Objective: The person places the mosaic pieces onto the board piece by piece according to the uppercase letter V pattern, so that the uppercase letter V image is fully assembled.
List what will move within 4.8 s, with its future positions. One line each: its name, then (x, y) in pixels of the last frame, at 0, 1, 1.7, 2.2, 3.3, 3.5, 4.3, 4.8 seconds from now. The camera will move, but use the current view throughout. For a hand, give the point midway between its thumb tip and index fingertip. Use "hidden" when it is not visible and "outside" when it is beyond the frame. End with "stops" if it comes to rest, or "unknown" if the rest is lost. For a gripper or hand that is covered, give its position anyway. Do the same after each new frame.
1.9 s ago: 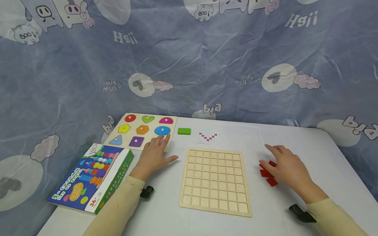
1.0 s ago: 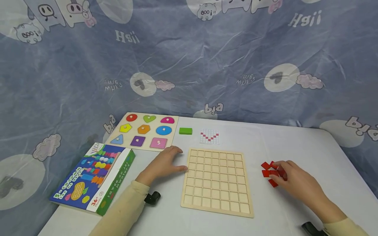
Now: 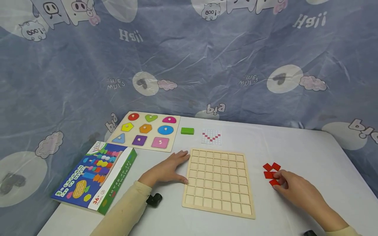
red square mosaic tile: (274, 183) (273, 182) (263, 176) (253, 174) (232, 181) (227, 183) (219, 191) (217, 194)
right hand: (280, 184) (277, 184) (267, 176) (257, 174) (236, 181) (232, 184) (224, 191) (221, 194)

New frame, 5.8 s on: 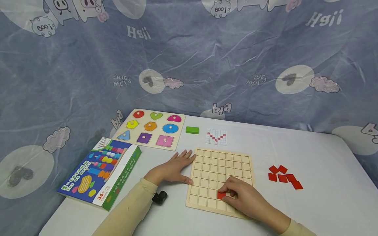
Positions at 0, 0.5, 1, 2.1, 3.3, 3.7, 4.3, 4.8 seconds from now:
right hand: (225, 197) (225, 196) (225, 195) (238, 190) (263, 179) (270, 177) (275, 177) (276, 177)

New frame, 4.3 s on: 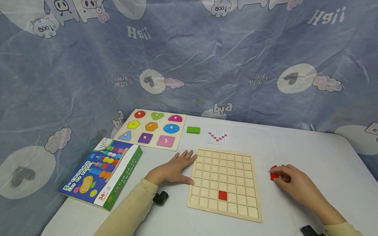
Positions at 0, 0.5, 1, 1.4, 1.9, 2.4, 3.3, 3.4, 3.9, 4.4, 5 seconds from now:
red square mosaic tile: (274, 176) (275, 176) (275, 176) (276, 176) (275, 177) (273, 177) (264, 175) (263, 175) (258, 176) (249, 178) (237, 181)
right hand: (277, 177) (278, 177) (278, 178) (277, 178) (276, 178) (275, 176) (269, 174) (268, 174) (262, 175) (253, 179) (241, 181)

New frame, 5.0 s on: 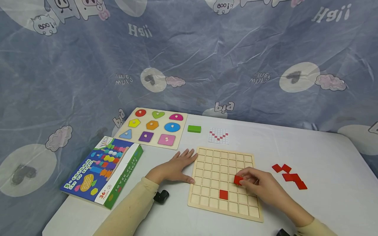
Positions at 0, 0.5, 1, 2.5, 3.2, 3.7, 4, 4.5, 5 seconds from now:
red square mosaic tile: (238, 180) (230, 181) (221, 184) (215, 184) stops
right hand: (242, 180) (234, 182) (225, 184) (218, 184) (218, 185) (218, 184) (218, 184) (221, 183) (229, 184)

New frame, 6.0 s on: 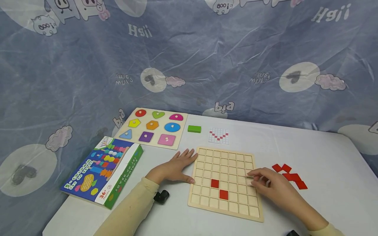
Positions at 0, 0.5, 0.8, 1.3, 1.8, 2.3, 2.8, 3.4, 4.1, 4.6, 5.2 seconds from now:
red square mosaic tile: (288, 177) (288, 177) (288, 177) (288, 177) (287, 176) (281, 178) (273, 179) (274, 179) (274, 180) (272, 178) (267, 175)
right hand: (255, 180) (268, 177) (276, 175) (286, 177) (290, 177) (283, 179) (275, 180) (276, 182) (275, 182) (275, 180) (271, 175)

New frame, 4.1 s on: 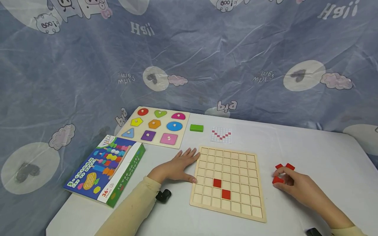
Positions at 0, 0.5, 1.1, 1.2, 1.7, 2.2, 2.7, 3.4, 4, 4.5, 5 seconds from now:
red square mosaic tile: (278, 180) (276, 179) (271, 175) (269, 175) (260, 176) (251, 176) (239, 175) (229, 174) (219, 174) (214, 173) (212, 173)
right hand: (278, 183) (279, 181) (275, 175) (274, 175) (265, 176) (256, 175) (245, 175) (234, 175) (223, 174) (219, 173) (217, 174)

